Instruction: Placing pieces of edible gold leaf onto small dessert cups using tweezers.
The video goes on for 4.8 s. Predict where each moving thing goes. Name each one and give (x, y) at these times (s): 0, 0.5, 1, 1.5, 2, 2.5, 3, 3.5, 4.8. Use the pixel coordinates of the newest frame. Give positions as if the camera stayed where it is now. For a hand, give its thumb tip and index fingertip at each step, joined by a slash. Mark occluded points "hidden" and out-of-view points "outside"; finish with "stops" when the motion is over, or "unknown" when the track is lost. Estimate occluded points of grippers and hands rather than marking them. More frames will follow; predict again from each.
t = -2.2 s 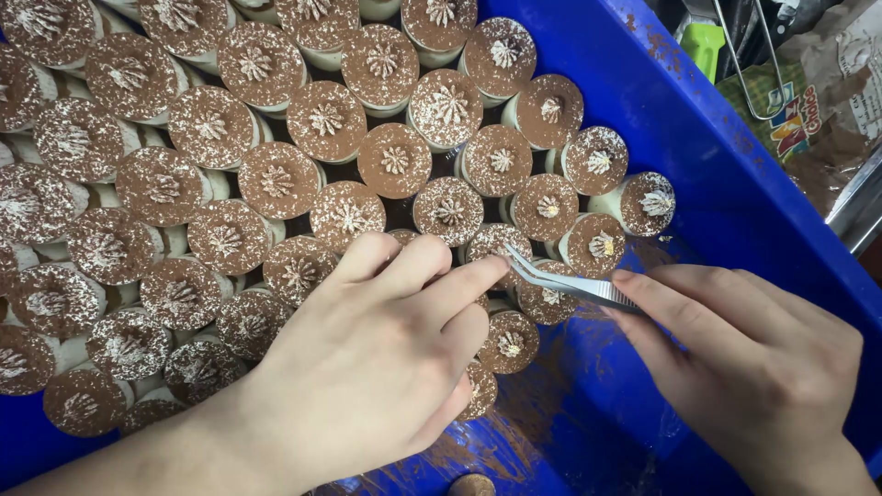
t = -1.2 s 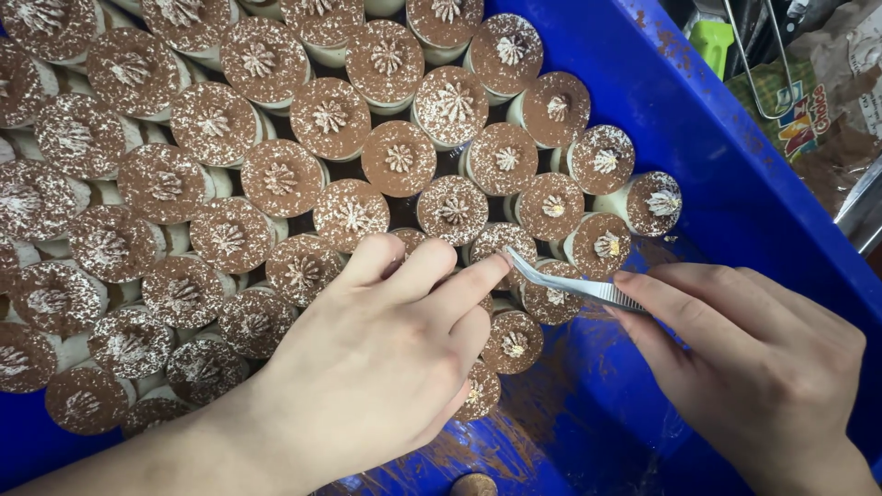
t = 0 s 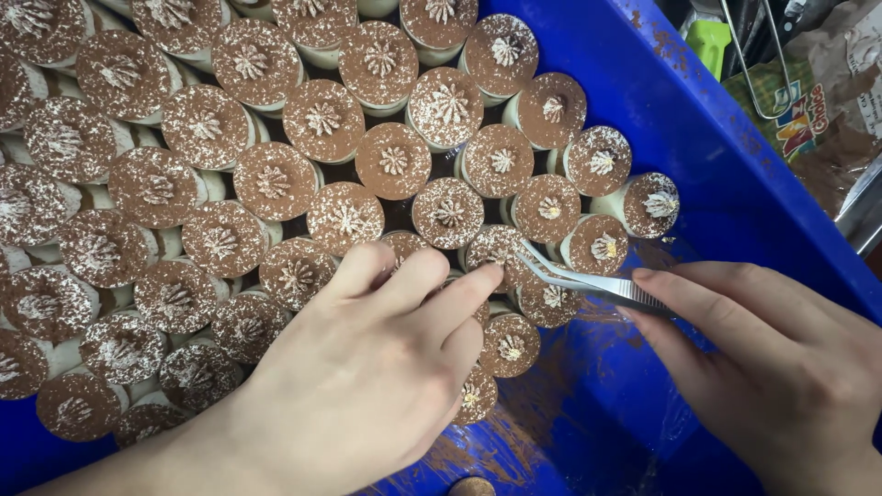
curved metal tweezers: (604, 285) (589, 291) (590, 291) (620, 281) (580, 310) stops
piece of gold leaf: hidden hidden hidden hidden (437, 296) (449, 308) (469, 308) (471, 307) (476, 304)
left hand: (447, 377)/(447, 326) (437, 388)/(431, 336) (438, 392)/(432, 340) (450, 340)/(439, 333) (416, 319)/(428, 301) (428, 331)/(442, 312) (423, 340)/(418, 321) (425, 337)/(421, 323) (429, 336)/(425, 321)
right hand: (638, 302)/(652, 272) (623, 310)/(640, 281) (621, 312)/(640, 280) (653, 301)/(675, 263) (612, 333)/(630, 295) (607, 323)/(628, 294) (608, 327)/(629, 299) (611, 325)/(628, 304) (615, 330)/(630, 301)

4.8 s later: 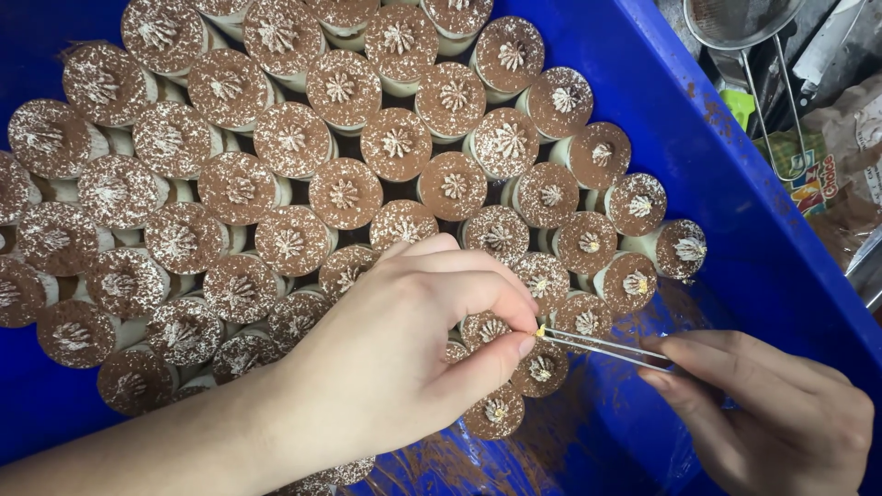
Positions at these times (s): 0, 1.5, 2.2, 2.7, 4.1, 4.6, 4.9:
curved metal tweezers: (628, 354) (591, 377) (591, 382) (599, 384) (603, 382) (604, 383) (599, 389)
piece of gold leaf: (540, 332) (511, 364) (504, 366) (505, 369) hidden hidden hidden
left hand: (521, 349)/(517, 336) (464, 378)/(453, 349) (429, 429)/(422, 426) (431, 432)/(422, 433) (434, 441)/(412, 438) (439, 432)/(426, 434) (437, 441)/(424, 436)
right hand: (656, 372)/(672, 345) (621, 383)/(631, 366) (620, 388)/(625, 358) (629, 391)/(632, 361) (638, 389)/(638, 357) (639, 392)/(638, 357) (631, 398)/(634, 361)

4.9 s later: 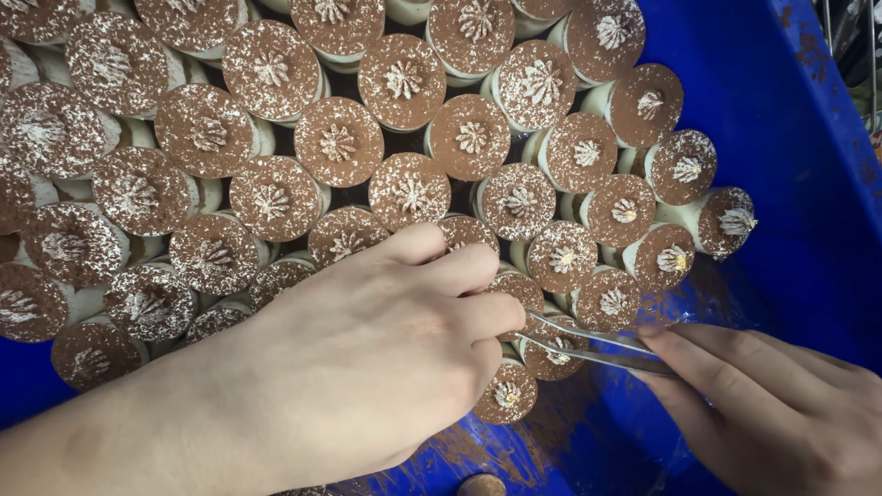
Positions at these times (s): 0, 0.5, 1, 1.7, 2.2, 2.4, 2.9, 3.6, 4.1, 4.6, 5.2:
left hand: (432, 399)/(416, 391) (432, 403)/(410, 396) (431, 404)/(412, 394) (429, 390)/(405, 379) (425, 410)/(405, 400) (432, 412)/(409, 403) (420, 414)/(403, 398) (424, 413)/(403, 394) (434, 411)/(417, 396) (421, 414)/(408, 392) (423, 411)/(407, 393)

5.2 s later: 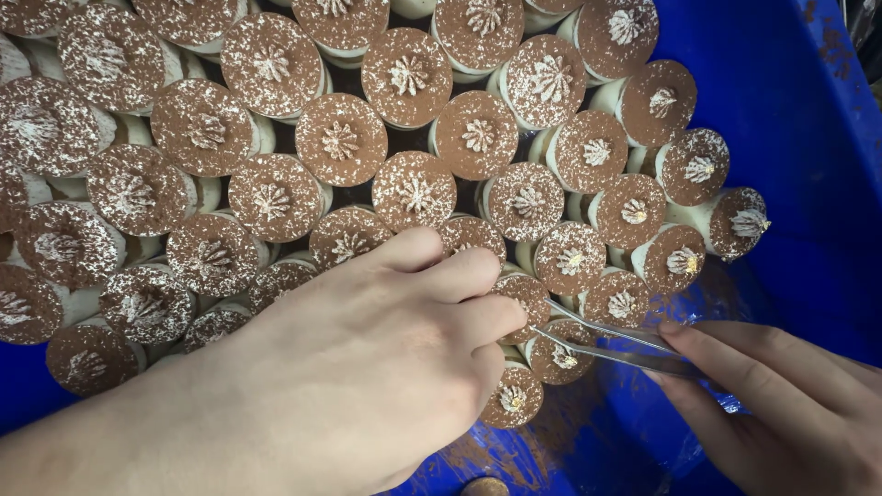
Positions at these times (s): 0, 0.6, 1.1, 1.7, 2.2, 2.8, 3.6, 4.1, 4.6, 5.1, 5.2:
piece of gold leaf: hidden hidden hidden hidden hidden hidden (593, 313) (556, 321) (553, 324) (536, 312) (518, 307)
left hand: (432, 411)/(415, 393) (448, 410)/(422, 389) (431, 414)/(421, 379) (431, 419)/(414, 388) (431, 417)/(414, 388) (425, 424)/(414, 379) (570, 329)/(575, 313) (559, 342)/(557, 333) (549, 342)/(553, 333) (507, 305)/(490, 307) (489, 308)/(472, 300)
right hand: (658, 363)/(676, 320) (658, 364)/(676, 319) (645, 361)/(666, 328) (654, 375)/(672, 328) (651, 375)/(672, 331) (652, 374)/(673, 331) (664, 361)/(698, 327) (665, 361)/(700, 339) (662, 364)/(696, 338) (668, 359)/(690, 337) (653, 359)/(674, 335)

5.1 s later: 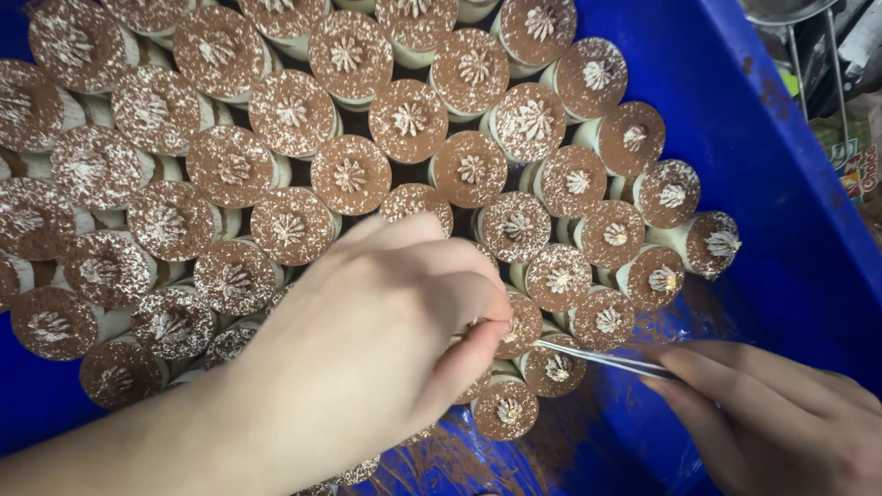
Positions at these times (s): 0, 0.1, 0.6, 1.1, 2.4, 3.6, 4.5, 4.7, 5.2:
curved metal tweezers: (624, 364) (613, 363) (615, 364) (622, 360) (625, 365) (626, 364) (633, 375) stops
piece of gold leaf: (535, 343) (518, 339) (525, 339) (527, 336) hidden hidden (512, 335) stops
left hand: (491, 333)/(478, 336) (478, 338)/(464, 332) (480, 361)/(455, 347) (482, 364)/(460, 346) (461, 421)/(444, 400) (465, 434)/(440, 409) (457, 435)/(430, 412) stops
right hand: (660, 378)/(675, 356) (646, 379)/(660, 355) (651, 376)/(659, 348) (657, 374)/(661, 339) (655, 380)/(660, 341) (656, 384)/(661, 337) (664, 398)/(666, 345) stops

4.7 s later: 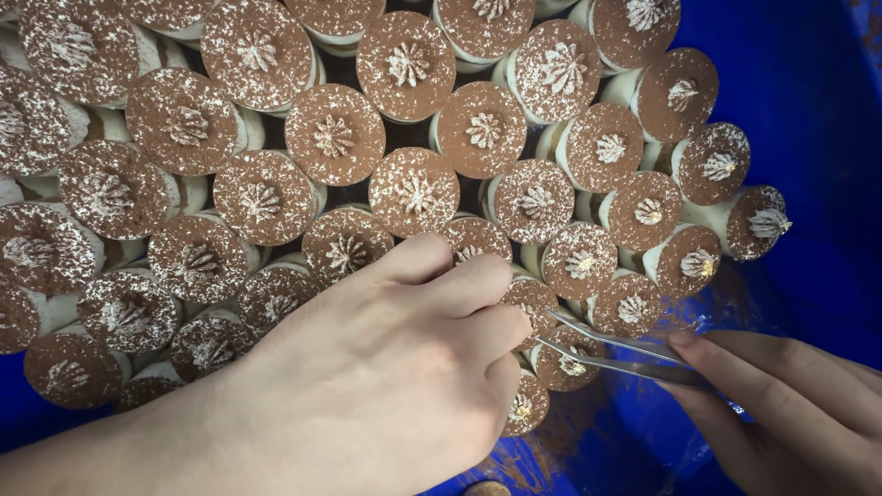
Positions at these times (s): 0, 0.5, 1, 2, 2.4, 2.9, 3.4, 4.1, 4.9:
curved metal tweezers: (642, 358) (649, 365) (634, 359) (630, 363) (641, 365) (632, 361) (632, 363) (630, 360) (667, 347)
left hand: (462, 433)/(430, 399) (461, 432)/(436, 398) (464, 429)/(435, 396) (465, 447)/(431, 409) (459, 445)/(423, 412) (460, 448)/(430, 408) (461, 447)/(424, 410) (464, 444)/(436, 394) (467, 412)/(442, 382)
right hand: (672, 380)/(685, 332) (670, 385)/(690, 334) (665, 376)/(677, 329) (660, 383)/(670, 332) (671, 384)/(684, 336) (662, 381)/(672, 331) (665, 384)/(676, 332) (654, 381)/(670, 331) (674, 366)/(714, 324)

